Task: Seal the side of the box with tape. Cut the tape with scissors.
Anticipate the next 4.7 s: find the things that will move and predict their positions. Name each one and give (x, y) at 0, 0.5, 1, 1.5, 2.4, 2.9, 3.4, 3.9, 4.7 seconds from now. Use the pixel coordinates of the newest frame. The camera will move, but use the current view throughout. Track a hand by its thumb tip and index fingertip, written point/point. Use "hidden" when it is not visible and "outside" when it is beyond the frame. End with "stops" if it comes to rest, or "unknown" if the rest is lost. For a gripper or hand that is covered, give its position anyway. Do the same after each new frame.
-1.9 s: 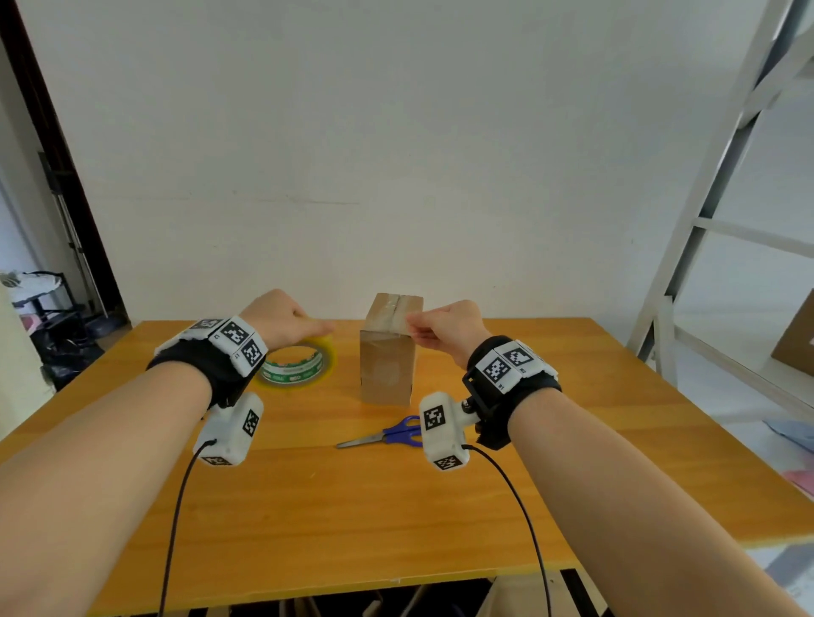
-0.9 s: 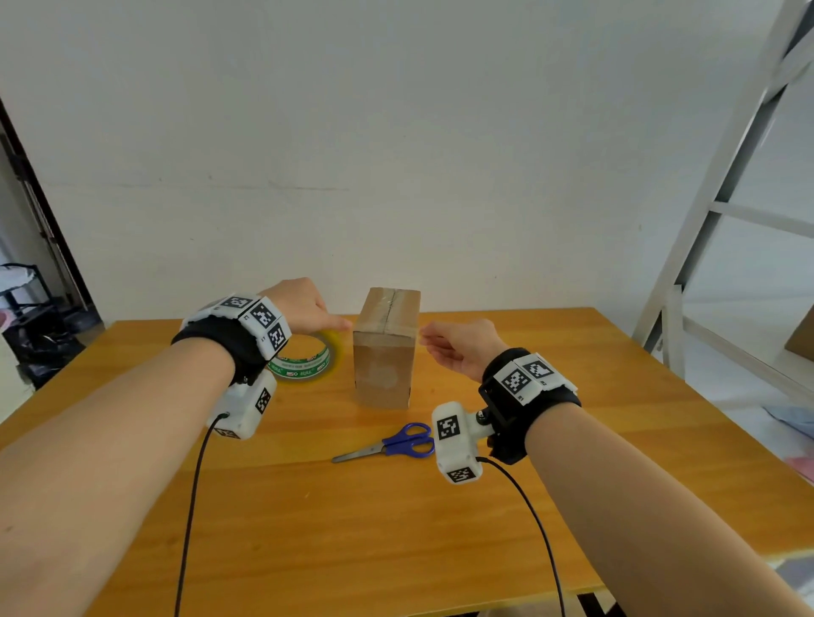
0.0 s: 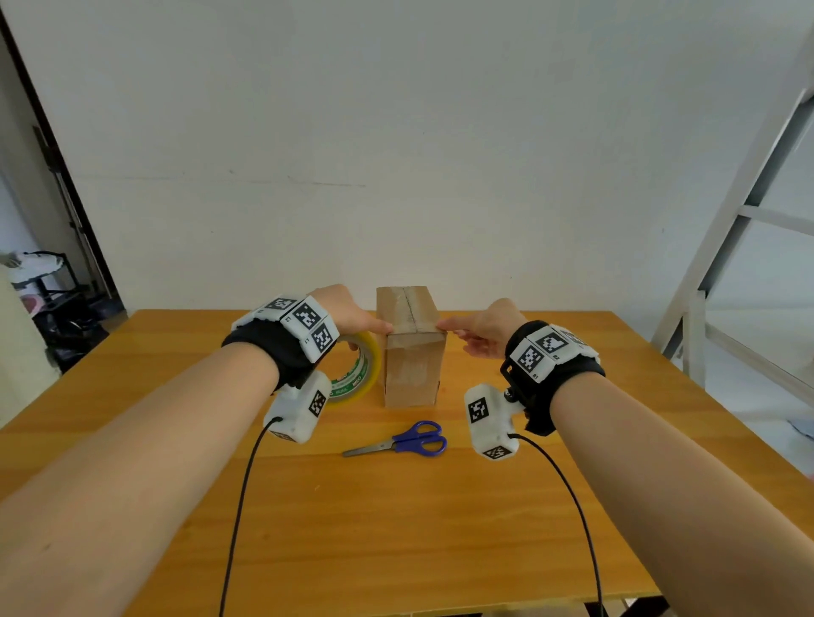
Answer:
small brown cardboard box: (412, 346) (412, 346) (410, 351) (410, 351) (402, 379) stops
roll of yellowish clear tape: (347, 366) (344, 369) (334, 366) (323, 379) (322, 388) (321, 389) (320, 396) (324, 402) (316, 387)
blue-handled scissors: (398, 443) (398, 443) (398, 443) (398, 443) (398, 443) (398, 442) (403, 425) (387, 400) (390, 393)
left hand: (394, 326)/(350, 326) (393, 326)/(353, 332) (351, 326)/(340, 332) (361, 344)/(362, 337) (353, 339)/(354, 338) (359, 343)/(354, 340) (357, 351)/(353, 344) (362, 355)/(354, 349) (359, 356)/(351, 343)
right hand: (435, 326)/(457, 331) (441, 306)/(462, 314) (401, 358)/(380, 317) (414, 359)/(388, 324) (430, 433)/(421, 417) (432, 439)/(433, 433) (389, 437)/(403, 448) (378, 407)/(381, 425) (386, 410)/(391, 419)

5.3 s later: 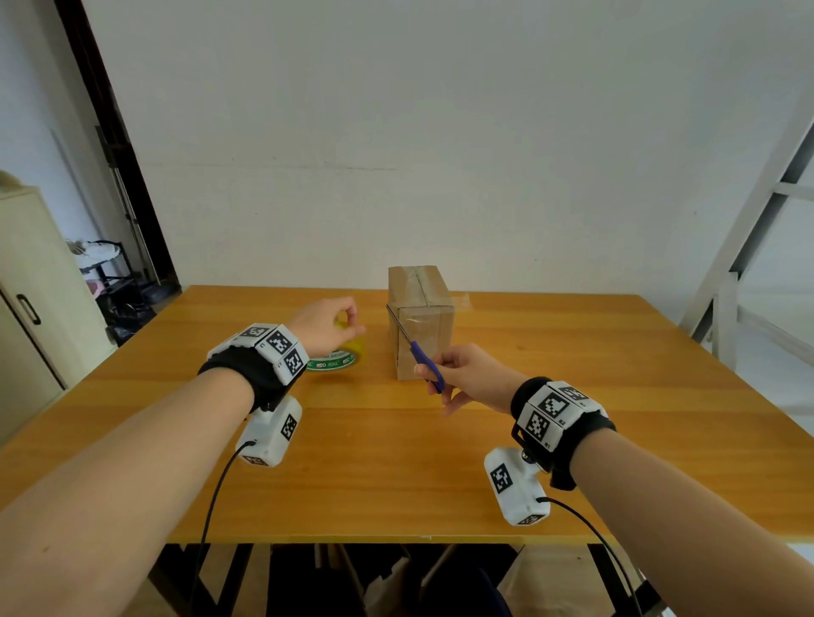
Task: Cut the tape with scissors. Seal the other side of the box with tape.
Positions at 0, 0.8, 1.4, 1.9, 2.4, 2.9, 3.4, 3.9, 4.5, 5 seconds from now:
roll of yellowish clear tape: (333, 351) (337, 387) (334, 375) stops
blue-handled scissors: (417, 351) (418, 352) (421, 354) (413, 355) (429, 395) (434, 400) (426, 403) (421, 409) stops
left hand: (364, 327)/(355, 329) (371, 370)/(367, 352) (349, 314)/(410, 298) (349, 311)/(409, 300) (365, 305)/(410, 299) (411, 328)/(415, 296) (385, 341)/(399, 287) (374, 350)/(390, 299) (390, 357)/(393, 301) (392, 345)/(396, 282)
right hand: (413, 367)/(417, 376) (414, 369)/(422, 376) (417, 372)/(431, 384) (403, 375)/(430, 384) (443, 412)/(452, 396) (451, 411)/(452, 403) (450, 405)/(444, 403) (480, 329)/(471, 298) (463, 353)/(454, 303) (472, 330)/(462, 280)

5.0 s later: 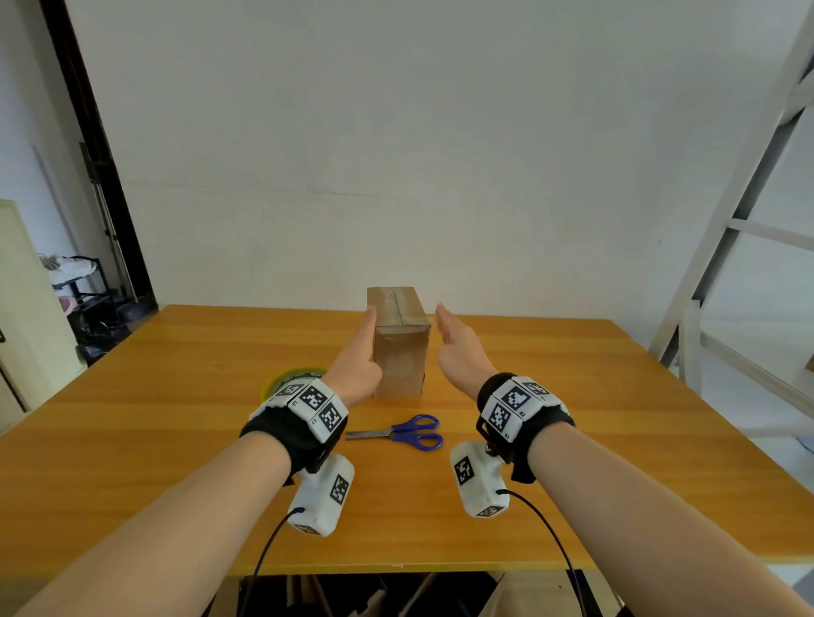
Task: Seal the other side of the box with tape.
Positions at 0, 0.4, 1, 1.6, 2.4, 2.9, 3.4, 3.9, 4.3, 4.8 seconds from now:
left hand: (369, 368)/(374, 305) (369, 364)/(377, 314) (364, 317)/(372, 295) (379, 328)/(391, 305) (372, 334)/(371, 335) (382, 338)/(368, 340) (365, 322)/(378, 307) (391, 341)/(385, 320) (369, 344)/(380, 311) (385, 344)/(389, 328)
right hand: (448, 353)/(438, 304) (434, 348)/(407, 318) (429, 314)/(422, 298) (414, 325)/(409, 307) (390, 324)/(391, 315) (375, 324)/(397, 323) (427, 322)/(424, 311) (410, 340)/(418, 324) (409, 360)/(418, 316) (380, 348)/(420, 316)

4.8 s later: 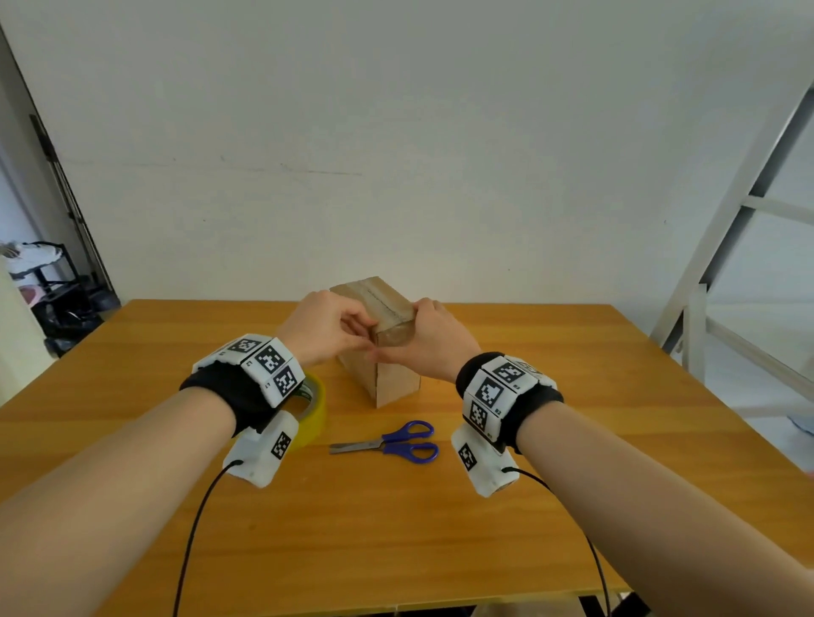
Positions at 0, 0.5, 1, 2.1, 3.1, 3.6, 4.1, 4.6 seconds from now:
small brown cardboard box: (379, 341) (379, 343) (393, 350) (407, 344) (390, 343) stops
roll of yellowish clear tape: (294, 411) (294, 411) (294, 411) (294, 411) (294, 411) (294, 411) (287, 413) (281, 389)
left hand: (373, 347)/(376, 328) (346, 347)/(343, 278) (386, 340)/(416, 306) (367, 354)/(366, 286) (355, 340)/(358, 324) (313, 361)/(326, 349) (279, 436)/(284, 434) (291, 403)/(283, 386)
right hand: (366, 353)/(411, 312) (392, 342)/(426, 298) (426, 353)/(438, 298) (451, 353)/(445, 290) (415, 322)/(409, 312) (410, 321)/(409, 324) (340, 419)/(342, 402) (319, 374)/(315, 379)

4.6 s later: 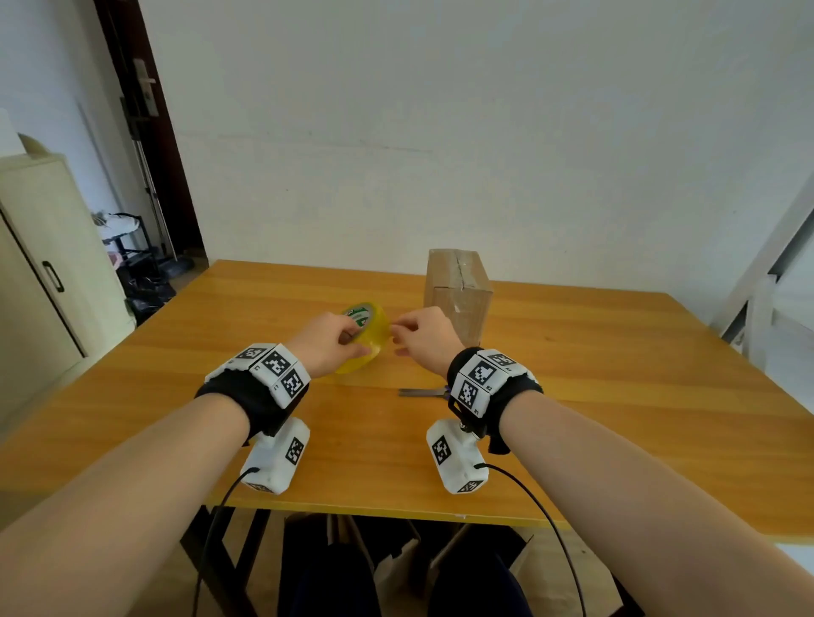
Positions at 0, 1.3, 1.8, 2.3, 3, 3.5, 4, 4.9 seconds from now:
roll of yellowish clear tape: (359, 337) (376, 326) (387, 321) (389, 320) (379, 316) (383, 304) (386, 307) (403, 316)
left hand: (369, 348)/(360, 335) (412, 296)/(423, 289) (424, 290)/(435, 286) (426, 285)/(427, 274) (435, 276)/(402, 302) (425, 271)/(396, 283) (430, 276)/(413, 293) (455, 286)/(411, 276)
right hand: (394, 325)/(388, 331) (437, 287)/(439, 280) (427, 299)/(452, 267) (460, 271)/(457, 275) (491, 275)/(494, 281) (490, 280)/(497, 285) (491, 283)/(505, 290) (493, 268)/(494, 251)

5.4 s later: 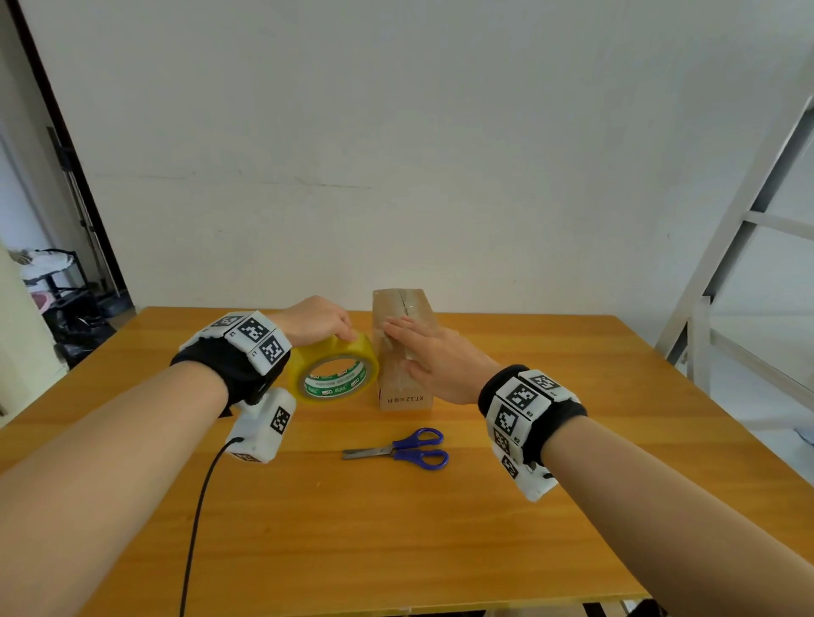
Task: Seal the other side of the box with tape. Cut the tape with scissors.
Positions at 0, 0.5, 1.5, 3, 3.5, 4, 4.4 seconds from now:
small brown cardboard box: (403, 347) (403, 348) (404, 356) (404, 356) (371, 350) (369, 359) (369, 359)
roll of yellowish clear tape: (334, 369) (325, 383) (325, 388) (323, 393) (307, 378) (293, 388) (294, 416)
blue-handled scissors: (399, 449) (399, 449) (397, 450) (381, 388) (389, 389) (392, 388) (387, 392)
left hand: (358, 335)/(355, 340) (366, 348)/(361, 346) (362, 349)/(359, 345) (356, 351)/(348, 349) (344, 358)/(337, 348) (316, 377)/(310, 376) (322, 412)/(313, 385)
right hand: (407, 359)/(384, 319) (422, 346)/(392, 318) (429, 452)/(424, 433) (374, 390)/(376, 415) (384, 399)/(392, 418) (387, 402)/(397, 420) (381, 405)/(391, 421)

